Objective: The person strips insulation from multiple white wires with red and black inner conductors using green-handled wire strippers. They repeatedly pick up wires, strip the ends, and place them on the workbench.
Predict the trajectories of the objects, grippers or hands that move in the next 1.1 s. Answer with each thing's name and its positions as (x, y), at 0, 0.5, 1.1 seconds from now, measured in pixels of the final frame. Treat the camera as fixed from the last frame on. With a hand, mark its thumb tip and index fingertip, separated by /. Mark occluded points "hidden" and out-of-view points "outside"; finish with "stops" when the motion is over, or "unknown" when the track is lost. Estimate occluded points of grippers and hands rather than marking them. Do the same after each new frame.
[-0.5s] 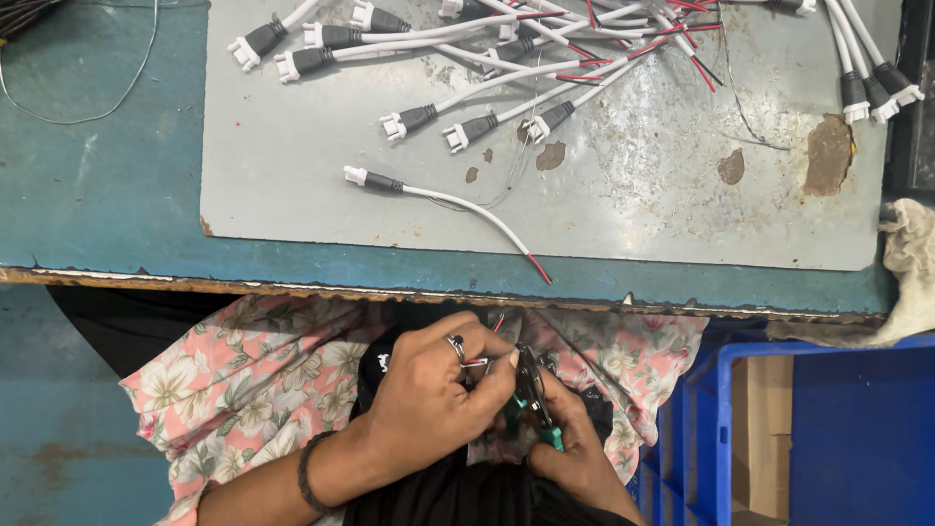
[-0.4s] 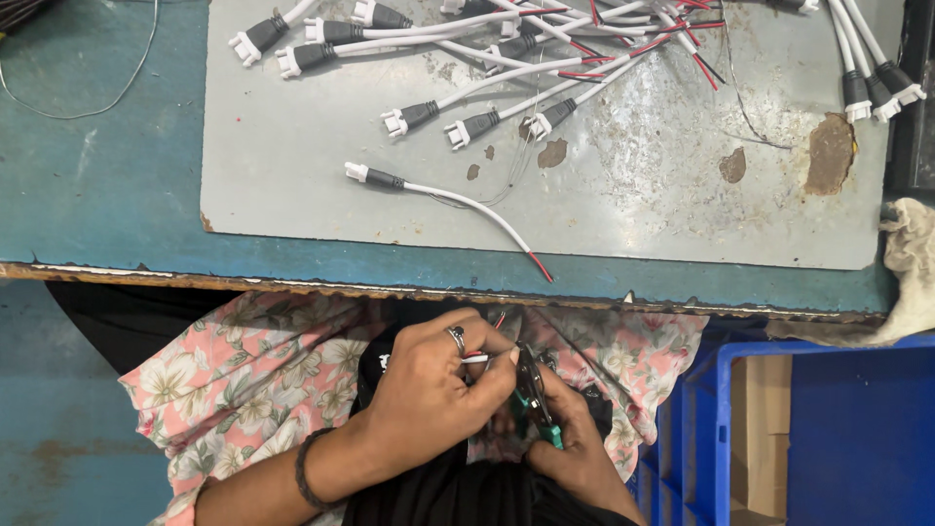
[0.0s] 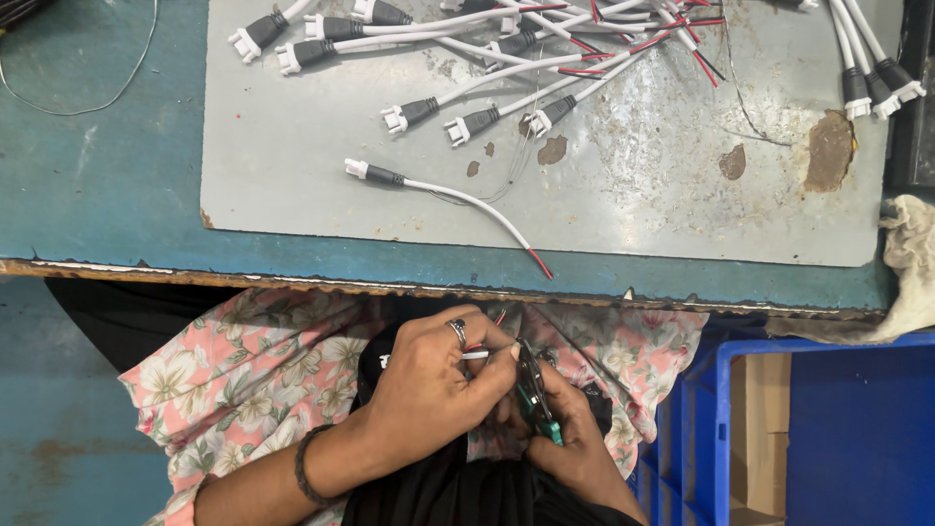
green-handled wire strippers: (536, 394) (542, 406) (607, 401)
bunch of white wires with red and black ends: (475, 355) (481, 370) (437, 386)
left hand: (508, 356)/(506, 352) (511, 373)/(512, 375) (475, 376)/(471, 385)
right hand: (535, 449)/(505, 375) (532, 456)/(516, 397) (628, 408)/(603, 364)

